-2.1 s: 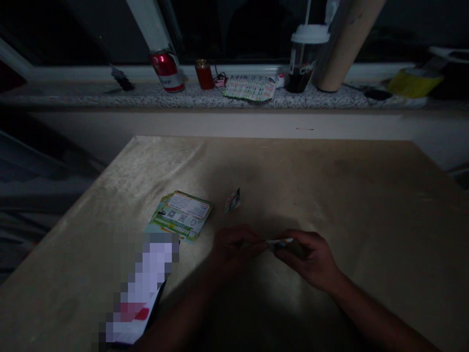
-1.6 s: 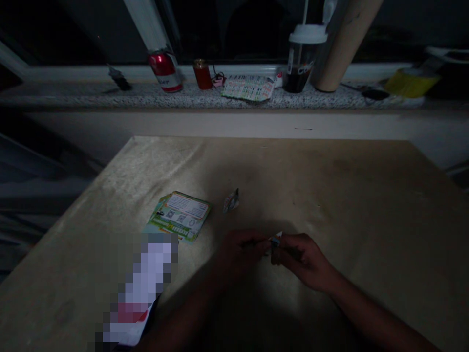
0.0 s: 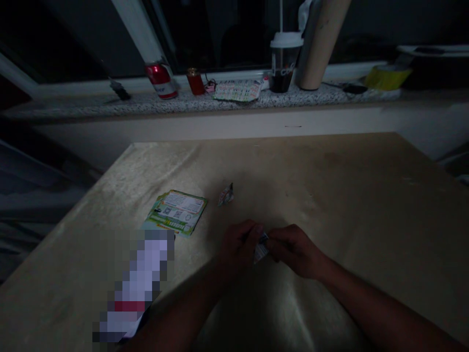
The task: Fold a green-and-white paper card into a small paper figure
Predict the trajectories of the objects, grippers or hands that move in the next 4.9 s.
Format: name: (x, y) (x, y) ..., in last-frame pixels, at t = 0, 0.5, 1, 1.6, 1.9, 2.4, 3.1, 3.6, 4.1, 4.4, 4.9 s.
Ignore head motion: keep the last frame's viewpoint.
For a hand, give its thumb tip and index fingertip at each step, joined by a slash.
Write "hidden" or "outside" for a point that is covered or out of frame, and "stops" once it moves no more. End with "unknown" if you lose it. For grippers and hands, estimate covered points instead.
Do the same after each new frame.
small folded printed paper: (262, 246) (266, 242) (269, 234) (274, 233) (270, 231) (265, 227) (264, 233) (266, 231) (280, 235) (280, 238) (265, 224)
left hand: (264, 225)/(256, 245) (269, 232)/(266, 253) (271, 237)/(275, 255) (270, 236)/(266, 255) (268, 236)/(263, 257) (269, 235)/(270, 223) (264, 232)/(266, 228) (263, 233)/(268, 229) (276, 245)/(283, 232) (280, 251)/(285, 235) (264, 225)/(265, 215)
right hand: (266, 243)/(277, 261) (269, 243)/(277, 259) (269, 242)/(271, 254) (272, 244)/(276, 264) (271, 240)/(276, 255) (266, 237)/(271, 235) (264, 242)/(265, 241) (267, 232)/(270, 230) (273, 232)/(272, 225) (273, 235)/(272, 229) (268, 245)/(266, 220)

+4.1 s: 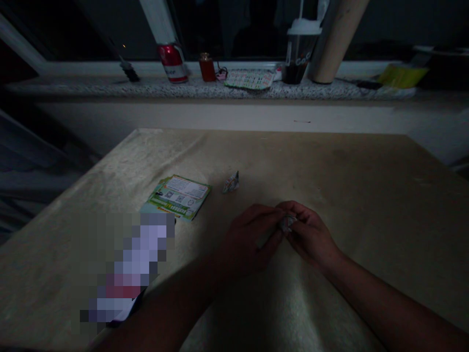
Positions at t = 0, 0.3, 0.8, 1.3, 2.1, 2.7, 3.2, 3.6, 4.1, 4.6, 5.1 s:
small folded printed paper: (287, 223) (288, 226) (271, 212) (275, 218) (278, 221) (279, 223) (274, 227) (277, 219) (279, 222) (282, 237) (283, 242)
left hand: (283, 233)/(291, 219) (287, 240)/(294, 222) (270, 212)/(271, 203) (270, 220)/(276, 215) (280, 243)/(279, 210) (276, 219)/(274, 220) (271, 217)/(272, 222) (280, 227)/(279, 220) (277, 222)/(278, 228) (283, 230)/(282, 238) (283, 230)/(282, 247)
right hand: (280, 220)/(278, 214) (280, 222)/(279, 218) (274, 234)/(273, 208) (274, 230)/(267, 224) (276, 231)/(275, 218) (273, 234)/(269, 238) (273, 234)/(270, 239) (279, 228)/(274, 226) (279, 227)/(277, 238) (282, 235)/(286, 252) (289, 245)/(286, 263)

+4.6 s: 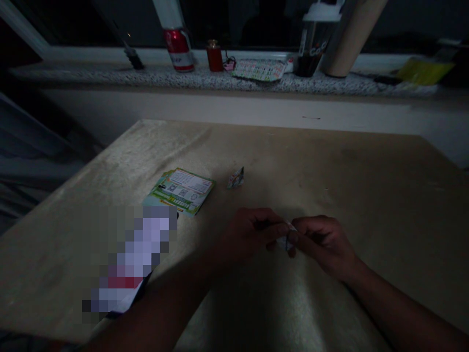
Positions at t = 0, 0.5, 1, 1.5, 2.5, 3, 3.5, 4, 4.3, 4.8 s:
small folded printed paper: (289, 237) (291, 243) (293, 243) (292, 239) (287, 228) (281, 221) (292, 222) (291, 223) (291, 227) (291, 227)
left hand: (291, 230)/(289, 238) (292, 230)/(289, 247) (292, 238)/(285, 248) (289, 243)/(281, 252) (283, 225)/(281, 237) (275, 215)/(274, 232) (286, 233)/(283, 227) (289, 232)/(277, 225) (290, 224)/(294, 232) (290, 226)/(300, 235)
right hand: (290, 235)/(293, 253) (297, 246)/(293, 264) (296, 237)/(313, 258) (293, 241)/(318, 260) (292, 235)/(298, 245) (291, 241)/(289, 223) (303, 229)/(300, 232) (301, 226)/(307, 238) (294, 231)/(300, 235) (295, 231)/(295, 250)

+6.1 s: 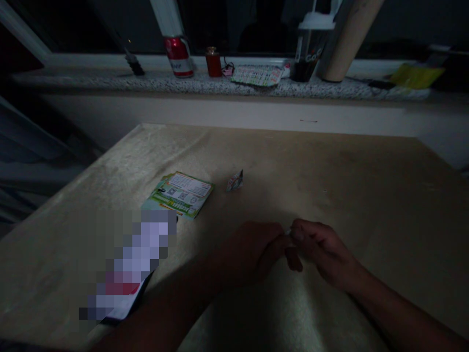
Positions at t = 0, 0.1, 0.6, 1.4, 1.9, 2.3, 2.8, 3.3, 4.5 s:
small folded printed paper: (289, 234) (288, 241) (292, 244) (290, 250) (293, 243) (290, 234) (292, 235) (294, 250) (282, 223)
left hand: (291, 243)/(285, 263) (290, 238)/(281, 263) (293, 235)/(282, 265) (294, 231)/(285, 270) (295, 235)/(278, 264) (287, 219)/(275, 248) (287, 229)/(283, 245) (290, 239)/(286, 249) (279, 227)/(276, 233)
right hand: (293, 233)/(294, 256) (291, 234)/(293, 258) (294, 239)/(297, 264) (286, 257)/(302, 284) (294, 241)/(301, 274) (289, 241)/(300, 261) (300, 233)/(296, 256) (299, 243)/(291, 264) (291, 221)/(292, 242)

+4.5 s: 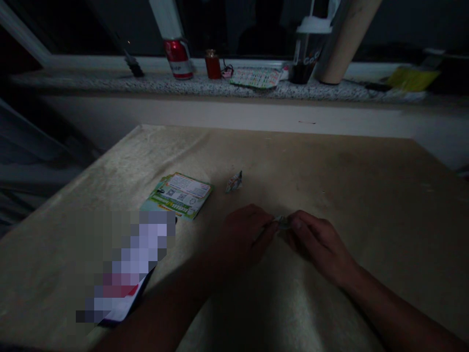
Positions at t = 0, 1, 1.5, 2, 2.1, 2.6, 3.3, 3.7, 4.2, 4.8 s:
small folded printed paper: (281, 224) (282, 251) (285, 248) (288, 234) (296, 238) (288, 230) (289, 268) (285, 266) (289, 260) (285, 239)
left hand: (278, 228)/(275, 233) (287, 234)/(283, 244) (286, 229)/(277, 239) (289, 243)/(289, 231) (290, 248)/(294, 235) (286, 236)/(288, 237) (289, 259)/(283, 262) (285, 254)/(278, 259) (289, 247)/(281, 249) (285, 240)/(282, 243)
right hand: (290, 221)/(291, 242) (285, 244)/(298, 263) (287, 235)/(303, 259) (289, 222)/(292, 246) (289, 220)/(295, 247) (291, 239)/(286, 237) (289, 262)/(310, 273) (288, 255)/(309, 274) (291, 243)/(301, 261) (291, 238)/(287, 249)

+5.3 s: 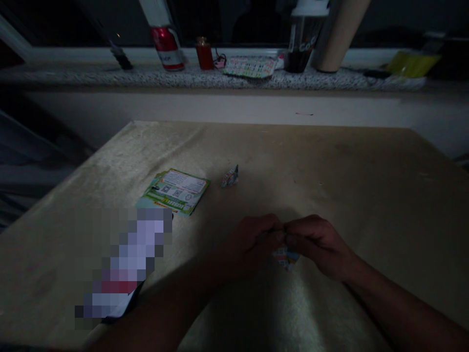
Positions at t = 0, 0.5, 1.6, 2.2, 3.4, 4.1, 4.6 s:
small folded printed paper: (285, 254) (283, 234) (299, 226) (283, 218) (289, 231) (281, 227) (278, 219)
left hand: (285, 235)/(277, 249) (270, 217)/(276, 228) (296, 240)/(291, 236) (286, 223)/(284, 226) (292, 233)/(287, 240) (285, 221)/(278, 233) (279, 215)/(277, 225)
right hand: (284, 240)/(297, 260) (291, 219)/(290, 239) (305, 206)/(297, 210) (288, 225)/(292, 243) (294, 225)/(306, 252) (281, 236)/(293, 262) (278, 234)/(291, 257)

